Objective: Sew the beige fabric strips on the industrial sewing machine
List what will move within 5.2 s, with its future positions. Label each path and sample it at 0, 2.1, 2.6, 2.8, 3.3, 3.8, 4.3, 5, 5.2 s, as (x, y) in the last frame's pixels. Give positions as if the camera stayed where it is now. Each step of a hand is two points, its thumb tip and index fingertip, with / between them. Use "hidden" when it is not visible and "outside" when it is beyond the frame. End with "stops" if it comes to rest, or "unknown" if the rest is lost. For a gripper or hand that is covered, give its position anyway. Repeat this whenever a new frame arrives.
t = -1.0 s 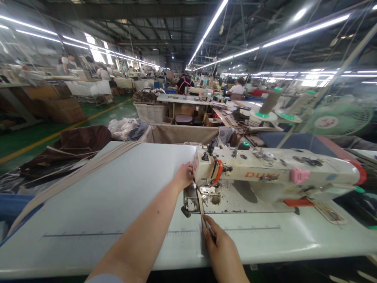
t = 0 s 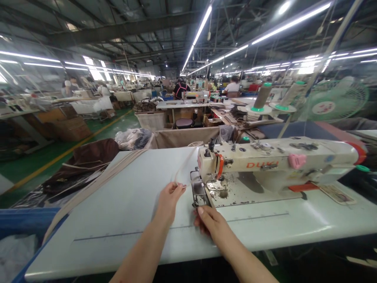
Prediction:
beige fabric strip: (178, 164) hidden hidden hidden (207, 193) (207, 194) (210, 206) (204, 185) (203, 183)
small thread snips: (199, 219) hidden hidden hidden hidden (214, 227) (227, 224) (244, 212) (243, 213)
left hand: (184, 184)/(182, 187) (2, 271)/outside unknown

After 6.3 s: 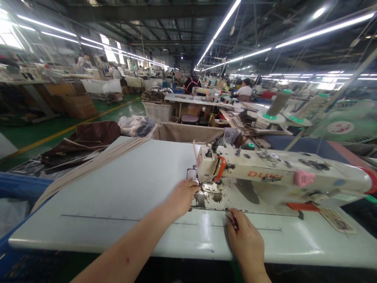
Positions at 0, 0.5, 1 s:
beige fabric strip: (196, 161) (194, 153) (192, 150)
left hand: (192, 194)/(201, 189) (199, 180)/(205, 176) (198, 182)/(200, 180)

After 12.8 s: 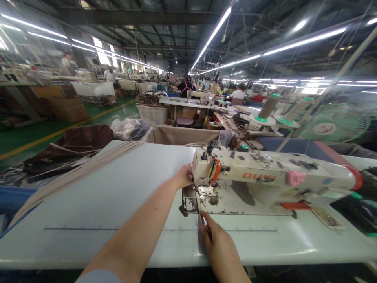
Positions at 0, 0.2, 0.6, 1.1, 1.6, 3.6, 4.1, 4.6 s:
beige fabric strip: (198, 198) (197, 197) (197, 196) (194, 185) (160, 170) hidden hidden (197, 197)
small thread snips: (206, 225) (205, 223) (204, 222) (208, 224) (186, 221) hidden hidden (196, 228)
right hand: (205, 224)/(200, 212) (204, 222)/(200, 211) (202, 220)/(199, 209) (205, 219)/(204, 208) (182, 204)/(179, 215) unknown

